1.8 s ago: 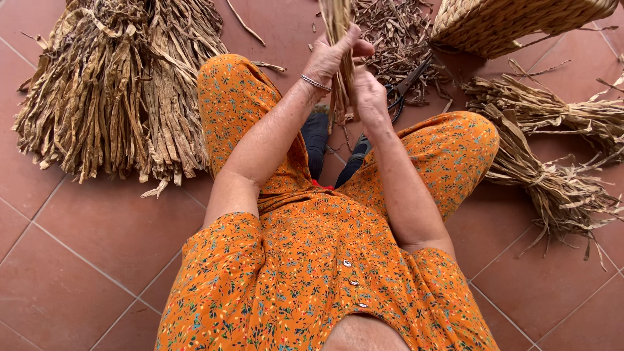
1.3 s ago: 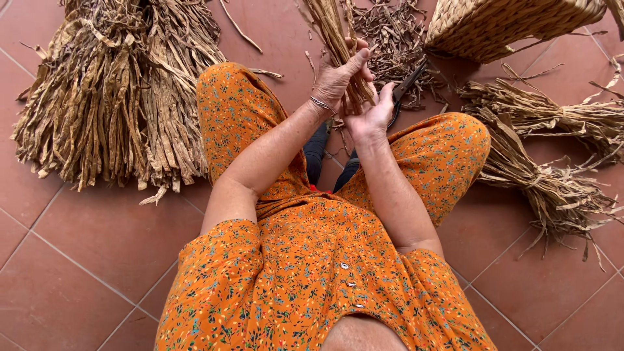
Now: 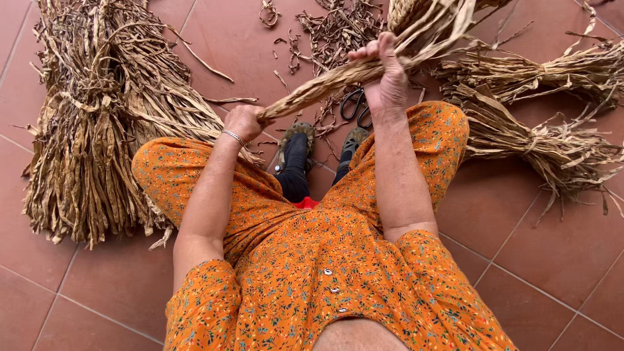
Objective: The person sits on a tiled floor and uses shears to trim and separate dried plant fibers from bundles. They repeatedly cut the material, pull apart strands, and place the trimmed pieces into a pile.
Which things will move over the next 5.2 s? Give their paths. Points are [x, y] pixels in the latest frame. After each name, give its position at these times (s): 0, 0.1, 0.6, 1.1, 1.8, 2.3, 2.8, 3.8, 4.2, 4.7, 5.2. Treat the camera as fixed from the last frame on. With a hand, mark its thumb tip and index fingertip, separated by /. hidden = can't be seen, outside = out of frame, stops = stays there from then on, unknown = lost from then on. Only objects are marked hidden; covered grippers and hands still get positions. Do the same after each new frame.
black-handled metal shears: [359, 99] [359, 99] [359, 99] [359, 99] [384, 46] [363, 66] [317, 153] [307, 149] [338, 125] [341, 132] [348, 130]
thin bunch of dried fibers: [351, 74] [355, 74] [357, 83] [315, 67] [278, 46] [245, 51] [233, 69] [222, 86] [232, 85] [231, 91] [225, 89]
left hand: [272, 123]/[269, 121] [268, 121]/[262, 120] [330, 140]/[315, 77] [320, 78]/[321, 73] [294, 54]/[291, 52] [259, 47]/[255, 53] [245, 61]/[240, 71] [237, 74]/[235, 77] [257, 83]/[253, 85] [256, 100]/[252, 99] [251, 94]/[248, 95]
right hand: [398, 37]/[386, 46] [412, 34]/[396, 47] [373, 68]/[352, 86] [336, 79]/[337, 60] [363, 97]/[383, 83] [368, 72]/[362, 83] [321, 141]/[319, 136] [320, 127]/[308, 133] [350, 102]/[333, 103] [364, 102]/[337, 92] [358, 113]/[343, 97]

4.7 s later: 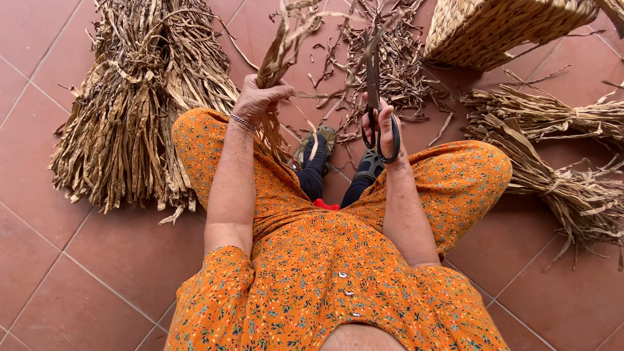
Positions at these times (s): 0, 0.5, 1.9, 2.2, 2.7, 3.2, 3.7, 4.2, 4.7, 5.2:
black-handled metal shears: [375, 105] [375, 111] [368, 109] [376, 107] [378, 102] [382, 101] [390, 103] [378, 114] [386, 104] [395, 86]
thin bunch of dried fibers: [268, 76] [263, 74] [292, 86] [295, 86] [292, 85] [299, 92] [290, 84] [289, 89] [291, 89] [301, 80]
left hand: [289, 88]/[286, 87] [286, 83]/[282, 83] [311, 103]/[307, 98] [312, 102]/[309, 96] [308, 97]/[300, 103] [315, 109]/[315, 104] [305, 86]/[310, 84] [308, 97]/[309, 93] [309, 98]/[310, 94] [316, 84]/[315, 74]
right hand: [392, 105]/[366, 94] [384, 115]/[371, 101] [391, 108]/[352, 105] [386, 108]/[361, 108] [367, 109]/[379, 102] [370, 105]/[380, 101] [390, 107]/[378, 109] [368, 116]/[376, 108] [384, 110]/[376, 115] [384, 105]/[403, 79]

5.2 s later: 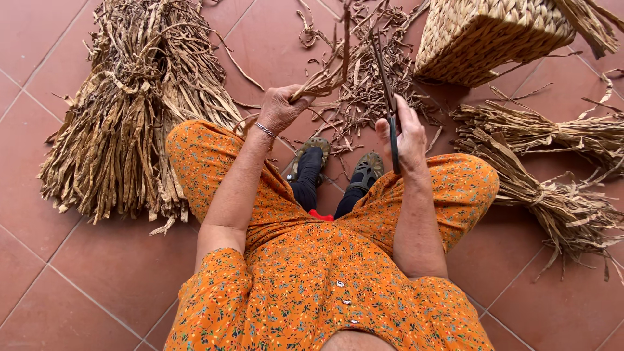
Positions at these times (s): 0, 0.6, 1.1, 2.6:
black-handled metal shears: [389, 102] [413, 79] [402, 80] [382, 82]
thin bunch of dried fibers: [297, 95] [284, 90] [264, 73] [260, 25]
left hand: [312, 99]/[311, 89] [326, 82]/[315, 79] [317, 65]/[318, 62] [275, 10]/[274, 14]
right hand: [379, 121]/[396, 95] [405, 88]/[408, 87] [376, 106]/[419, 68] [370, 87]/[381, 86]

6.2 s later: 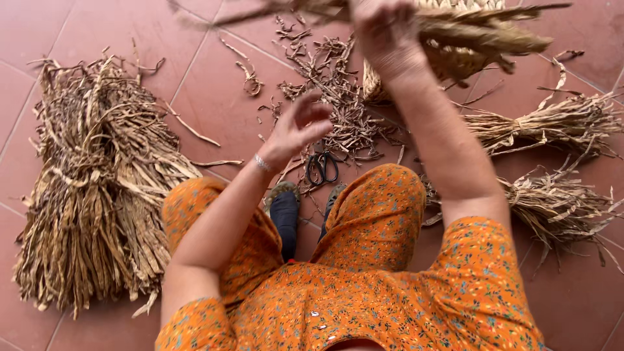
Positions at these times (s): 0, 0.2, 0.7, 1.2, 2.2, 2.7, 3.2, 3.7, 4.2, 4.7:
thick bunch of trimmed dried fibers: [405, 20] [292, 86] [207, 121] [182, 141] [183, 145] [191, 141] [217, 136] [201, 150] [219, 140] [549, 317]
left hand: [323, 127]/[317, 96] [257, 81]/[282, 67] [181, 105]/[208, 87] [182, 104]/[191, 105] [228, 121]/[223, 110] [237, 123]/[232, 115] [206, 105]/[224, 105] [231, 123]/[238, 125] [265, 126]/[259, 115] [351, 200]/[361, 174]
right hand: [347, 9]/[351, 9] [274, 70]/[270, 60] [254, 123]/[251, 96] [300, 118]/[306, 86] [289, 127]/[291, 126] [255, 143]/[264, 140] [306, 117]/[305, 122] [298, 126]/[293, 98] [258, 158]/[288, 115] [497, 267]/[482, 261]

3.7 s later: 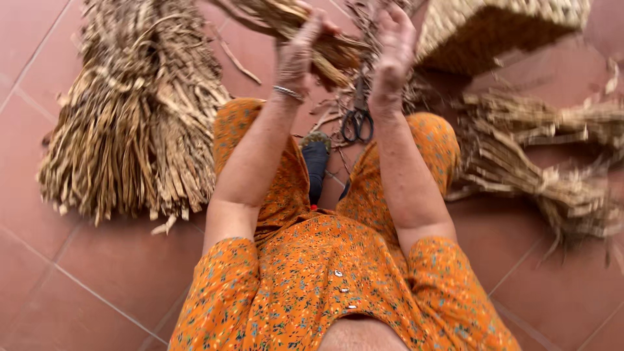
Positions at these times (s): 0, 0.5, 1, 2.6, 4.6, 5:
black-handled metal shears: [358, 112] [358, 112] [358, 112] [358, 112] [367, 108] [372, 106]
thick bunch of trimmed dried fibers: [297, 27] [348, 10] [566, 270] [537, 257] stops
tied bundle of long dried fibers: [193, 78] [193, 78] [193, 78] [193, 78] hidden [275, 58]
left hand: [321, 15]/[325, 22] [368, 12]/[363, 2] [422, 119]/[438, 94] [271, 76]/[259, 76] unknown
right hand: [382, 37]/[381, 8] [334, 63]/[383, 15] [528, 224]/[514, 218] [503, 144]/[502, 145] [353, 83]/[357, 79] [359, 98]/[367, 92]

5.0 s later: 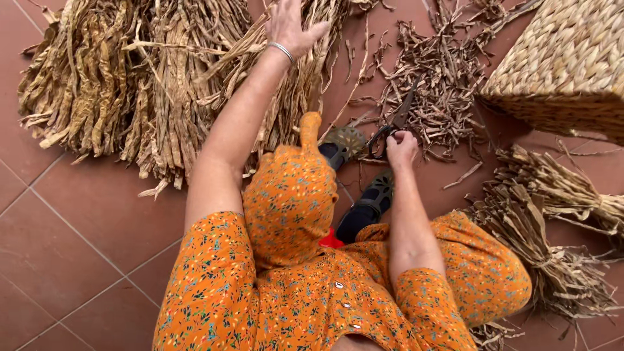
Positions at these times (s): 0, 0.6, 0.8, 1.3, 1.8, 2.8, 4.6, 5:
black-handled metal shears: [396, 125] [406, 120] [399, 106] [381, 82] [382, 75] [416, 124] hidden [401, 135]
tied bundle of long dried fibers: [302, 59] [324, 37] [329, 56] [336, 60] [341, 56] [313, 48] hidden [326, 60]
left hand: [343, 25]/outside [321, 63]/[305, 36] [332, 75]/[313, 38] [335, 91]/[323, 56] [338, 91]/[321, 57] [305, 40]/[297, 37] unknown
right hand: [386, 128]/[397, 124] [395, 110]/[410, 112] [407, 103]/[387, 96] [406, 78]/[365, 80] [392, 63]/[364, 69] [404, 113]/[432, 109] [422, 77]/[423, 74] [430, 67]/[422, 73]

